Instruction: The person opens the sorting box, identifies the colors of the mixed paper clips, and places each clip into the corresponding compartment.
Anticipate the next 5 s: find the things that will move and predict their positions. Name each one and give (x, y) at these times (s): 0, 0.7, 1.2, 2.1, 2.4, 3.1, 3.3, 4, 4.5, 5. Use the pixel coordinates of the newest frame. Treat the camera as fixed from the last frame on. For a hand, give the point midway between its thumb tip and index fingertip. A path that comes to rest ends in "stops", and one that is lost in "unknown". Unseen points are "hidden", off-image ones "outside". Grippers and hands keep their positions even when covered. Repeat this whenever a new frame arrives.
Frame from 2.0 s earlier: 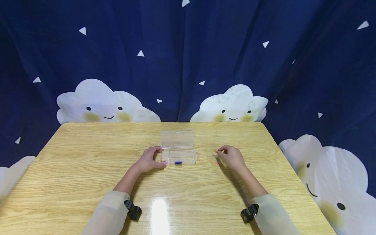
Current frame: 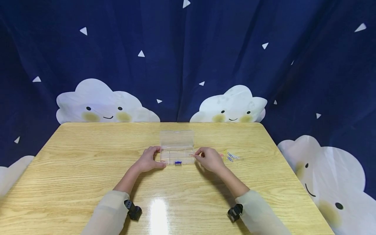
red paper clip: (192, 155) (185, 155) (177, 156) (168, 157) (166, 157) stops
right hand: (197, 156) (190, 156) (182, 158) (173, 158) (171, 157) (171, 157) (172, 157) (186, 155) (200, 153) (214, 152)

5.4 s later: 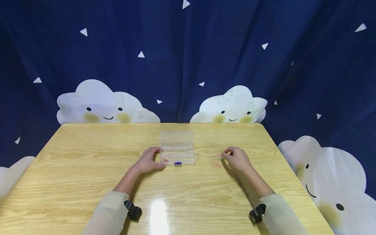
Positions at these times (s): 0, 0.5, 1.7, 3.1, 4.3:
white paper clip: hidden hidden (236, 158) (236, 155) (224, 153)
right hand: (224, 154) (236, 157) (239, 158) (240, 155) (228, 153)

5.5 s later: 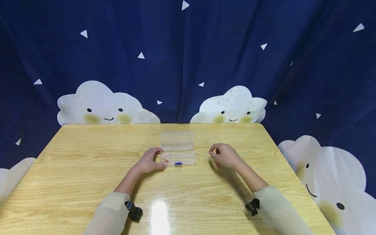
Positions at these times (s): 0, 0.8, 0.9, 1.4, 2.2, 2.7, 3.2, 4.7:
white paper clip: (207, 152) (197, 152) (195, 152) (190, 153) (182, 154) (177, 155) (173, 156) (173, 160)
right hand: (211, 153) (201, 154) (199, 154) (194, 154) (187, 155) (182, 156) (178, 157) (190, 153)

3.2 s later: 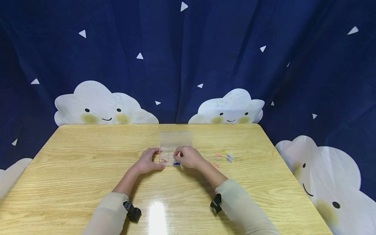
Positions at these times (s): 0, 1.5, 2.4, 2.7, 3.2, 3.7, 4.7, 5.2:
right hand: (176, 157) (188, 153) (210, 152) (218, 152) (231, 154) (236, 158) stops

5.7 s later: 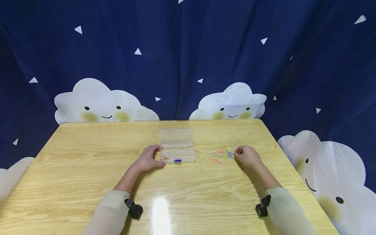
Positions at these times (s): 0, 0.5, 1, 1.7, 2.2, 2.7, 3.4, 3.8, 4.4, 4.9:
white paper clip: (233, 153) (232, 153) (226, 151) (218, 151) (211, 151) (204, 151) (193, 151) (189, 151) (183, 152) (178, 152)
right hand: (236, 154) (236, 153) (230, 153) (222, 153) (215, 153) (208, 152) (197, 152) (193, 152) (186, 153) (182, 154)

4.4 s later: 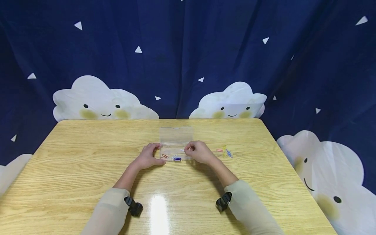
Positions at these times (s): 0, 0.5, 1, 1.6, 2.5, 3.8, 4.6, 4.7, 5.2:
white paper clip: (183, 151) (178, 151) (175, 152) (173, 153) (172, 156) stops
right hand: (186, 152) (182, 152) (179, 153) (177, 153) (177, 153) (203, 149) (223, 150) (225, 151) (232, 152)

